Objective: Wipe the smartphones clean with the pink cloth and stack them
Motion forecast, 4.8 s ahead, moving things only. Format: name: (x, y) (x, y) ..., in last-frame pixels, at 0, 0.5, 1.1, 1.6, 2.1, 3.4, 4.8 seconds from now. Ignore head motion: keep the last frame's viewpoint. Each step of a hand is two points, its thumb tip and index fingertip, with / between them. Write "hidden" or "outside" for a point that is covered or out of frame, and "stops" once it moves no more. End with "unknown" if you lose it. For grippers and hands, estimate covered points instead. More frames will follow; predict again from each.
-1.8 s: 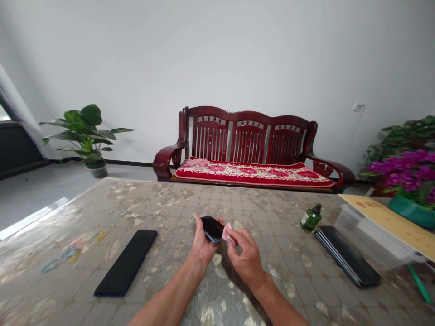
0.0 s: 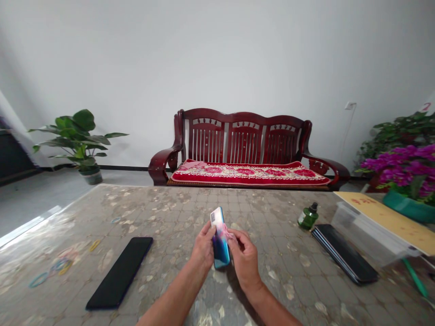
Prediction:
blue gradient smartphone: (220, 237) (224, 239) (225, 241) (225, 238) (225, 239) (227, 247) (227, 248)
small pink cloth: (228, 235) (236, 231) (231, 234) (233, 237) (233, 240) (225, 228) (223, 229)
left hand: (215, 222)/(215, 220) (222, 239)/(217, 220) (221, 240)/(220, 226) (230, 240)/(232, 230) (234, 242)/(232, 226) (222, 272)/(226, 250) (224, 274)/(227, 250)
right hand: (229, 237)/(226, 234) (237, 230)/(235, 228) (231, 233)/(229, 232) (233, 237)/(229, 234) (233, 239)/(229, 235) (230, 227)/(225, 231) (229, 227)/(223, 233)

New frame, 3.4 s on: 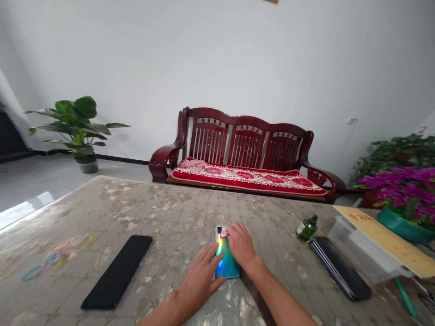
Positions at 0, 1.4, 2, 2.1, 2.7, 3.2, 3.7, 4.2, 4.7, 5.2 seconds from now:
small pink cloth: (225, 233) (223, 234) (224, 233) (224, 228) (218, 226) (216, 229) (215, 234) (219, 233) (224, 228) (226, 230)
right hand: (231, 232)/(225, 236) (229, 232)/(223, 238) (230, 233)/(225, 237) (229, 228)/(224, 233) (223, 226)/(219, 231) (221, 229)/(215, 235) (222, 232)/(215, 238) (226, 233)/(219, 238) (230, 229)/(225, 233) (232, 230)/(227, 235)

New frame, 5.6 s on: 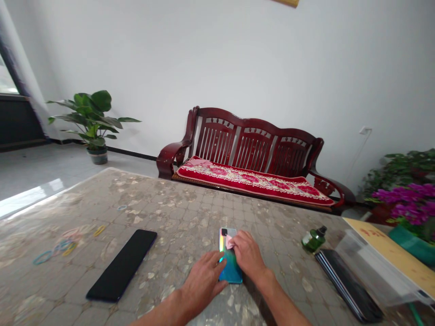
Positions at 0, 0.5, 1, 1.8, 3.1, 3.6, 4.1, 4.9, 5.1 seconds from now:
small pink cloth: (230, 242) (225, 244) (221, 244) (222, 237) (230, 246) (230, 247) (227, 239) (230, 247) (229, 239)
right hand: (237, 242)/(231, 247) (233, 243)/(226, 248) (229, 243)/(221, 247) (230, 238)/(222, 242) (238, 247)/(231, 250) (238, 248)/(230, 251) (233, 241)/(227, 245) (236, 247)/(228, 251) (236, 240)/(229, 244)

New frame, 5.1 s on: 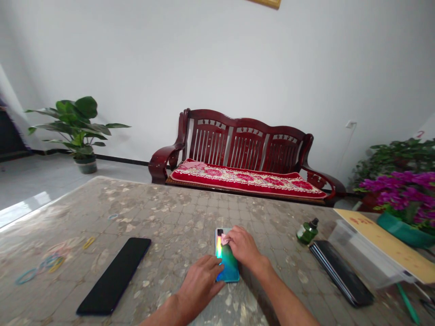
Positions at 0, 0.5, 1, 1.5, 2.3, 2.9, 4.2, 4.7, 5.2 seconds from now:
small pink cloth: (225, 239) (226, 242) (226, 244) (226, 249) (224, 248) (224, 252) (224, 251) (226, 248) (228, 245)
left hand: (221, 283)/(225, 274) (222, 282)/(225, 274) (223, 281)/(226, 274) (223, 281)/(226, 274) (222, 280)/(225, 274) (224, 277)/(225, 273) (207, 254)/(232, 240) (209, 262)/(226, 240) (213, 277)/(213, 249)
right hand: (232, 239)/(225, 245) (232, 244)/(226, 248) (232, 246)/(226, 250) (232, 249)/(226, 253) (231, 248)/(224, 252) (231, 254)/(224, 255) (230, 254)/(224, 255) (231, 250)/(226, 253) (234, 248)/(229, 252)

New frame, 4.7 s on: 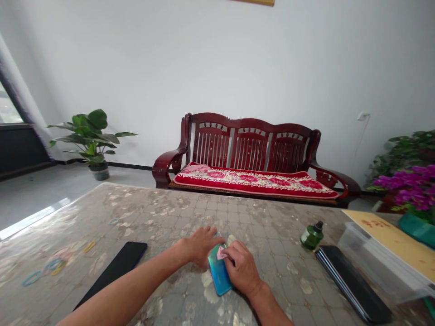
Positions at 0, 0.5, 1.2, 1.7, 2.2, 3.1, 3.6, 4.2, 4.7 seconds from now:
left hand: (205, 268)/(223, 244) (208, 284)/(209, 254) (212, 276)/(210, 253) (209, 276)/(210, 251) (211, 275)/(210, 251) stops
right hand: (227, 255)/(222, 258) (231, 253)/(225, 257) (228, 255)/(221, 259) (232, 255)/(224, 259) (236, 254)/(228, 257) (235, 255)/(229, 258) (234, 255)/(227, 258) (229, 259)/(222, 262) (227, 260)/(221, 264)

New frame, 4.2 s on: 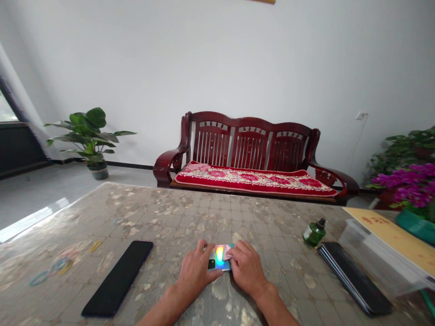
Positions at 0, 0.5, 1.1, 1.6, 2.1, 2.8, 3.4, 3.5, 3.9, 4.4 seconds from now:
blue gradient smartphone: (226, 257) (225, 257) (223, 259) (223, 259) (223, 258) (225, 257) (228, 254) (228, 253) (232, 246) (232, 246)
small pink cloth: (228, 253) (226, 255) (221, 251) (222, 249) (222, 248) (228, 253) (238, 251) (237, 253) (227, 253) (252, 238)
left hand: (216, 269)/(215, 248) (216, 269)/(215, 248) (216, 268)/(216, 248) (216, 268)/(215, 247) (217, 268)/(215, 248) (219, 270)/(216, 251) (220, 269)/(216, 254) (221, 268)/(216, 254) (224, 261)/(218, 254) (224, 257)/(218, 252)
right hand: (234, 256)/(228, 259) (232, 257)/(226, 261) (228, 252)/(222, 256) (229, 251)/(222, 255) (230, 250)/(224, 253) (234, 256)/(227, 260) (245, 254)/(237, 256) (245, 254)/(238, 256) (236, 257)/(228, 259) (250, 236)/(251, 241)

